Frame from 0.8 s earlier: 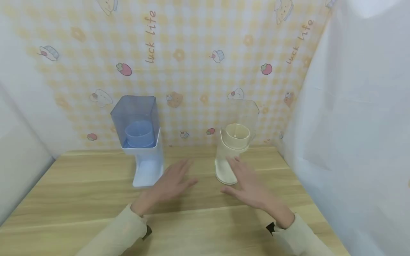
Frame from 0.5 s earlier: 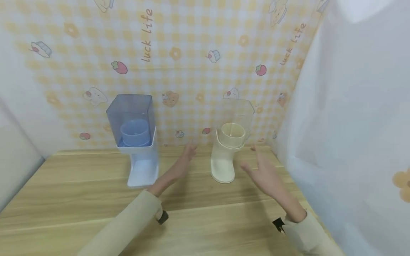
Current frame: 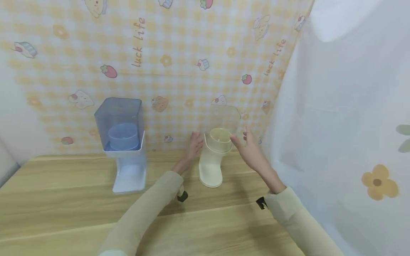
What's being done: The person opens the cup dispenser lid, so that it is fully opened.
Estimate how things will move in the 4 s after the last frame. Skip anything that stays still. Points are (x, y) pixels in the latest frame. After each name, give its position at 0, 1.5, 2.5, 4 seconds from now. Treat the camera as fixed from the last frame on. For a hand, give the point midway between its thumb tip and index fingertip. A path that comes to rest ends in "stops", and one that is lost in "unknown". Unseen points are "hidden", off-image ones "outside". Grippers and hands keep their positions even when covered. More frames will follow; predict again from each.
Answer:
cream cup dispenser base: (214, 157) (211, 180) (208, 189) (208, 189)
clear dispenser lid: (223, 127) (220, 145) (218, 153) (217, 153)
left hand: (196, 134) (197, 175) (201, 180) (203, 180)
right hand: (239, 129) (224, 146) (220, 147) (202, 150)

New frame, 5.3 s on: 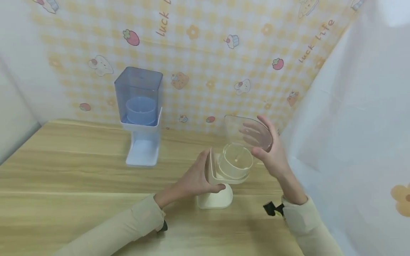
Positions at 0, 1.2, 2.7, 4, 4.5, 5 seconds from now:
right hand: (250, 133) (241, 130) (247, 131) (239, 137) (231, 140) (229, 140)

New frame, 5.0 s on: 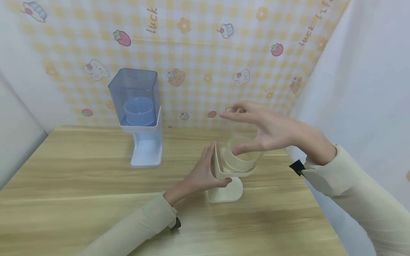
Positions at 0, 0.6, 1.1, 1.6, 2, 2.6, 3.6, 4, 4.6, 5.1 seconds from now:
cream cup dispenser base: (231, 171) (232, 169) (232, 169) (229, 169) (227, 170) (227, 172) (227, 173) (229, 177) (220, 168) (231, 157)
clear dispenser lid: (247, 136) (251, 134) (260, 131) (289, 98) (270, 138) (268, 155) (271, 153) (281, 156) stops
left hand: (222, 161) (224, 162) (224, 162) (223, 162) (223, 163) (222, 163) (221, 163) (217, 170) (208, 141) (222, 129)
right hand: (225, 134) (234, 137) (246, 127) (287, 85) (267, 124) (265, 139) (258, 125) (231, 138) (239, 137) (251, 130)

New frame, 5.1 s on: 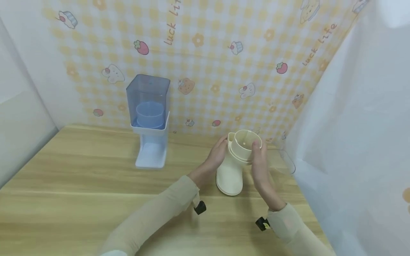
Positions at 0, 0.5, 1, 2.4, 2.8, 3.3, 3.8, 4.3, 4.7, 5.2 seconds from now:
cream cup dispenser base: (236, 161) (234, 161) (242, 153) stops
light blue cup dispenser base: (151, 136) (151, 136) (151, 136) (152, 141) (152, 161) (154, 180) (156, 180) (157, 178) stops
smoky blue translucent dispenser lid: (148, 100) (148, 100) (148, 100) (149, 108) (149, 122) (152, 140) (155, 139) stops
left hand: (227, 136) (225, 137) (185, 149) (139, 127) (131, 144) (140, 170) (148, 170) (151, 171) stops
right hand: (255, 139) (254, 140) (228, 154) (130, 83) (126, 105) (142, 135) (165, 118) (162, 125) (162, 122) (132, 127)

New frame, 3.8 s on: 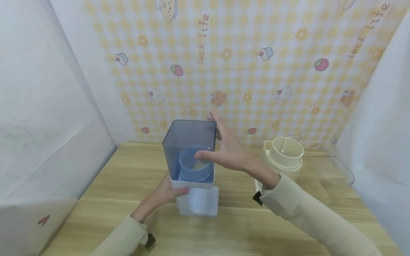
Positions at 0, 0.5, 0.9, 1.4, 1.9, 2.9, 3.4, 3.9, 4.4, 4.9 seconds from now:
right hand: (198, 130) (195, 137) (195, 134) (171, 140) (169, 139) (171, 137) (204, 135) (203, 135) (204, 136) (205, 140)

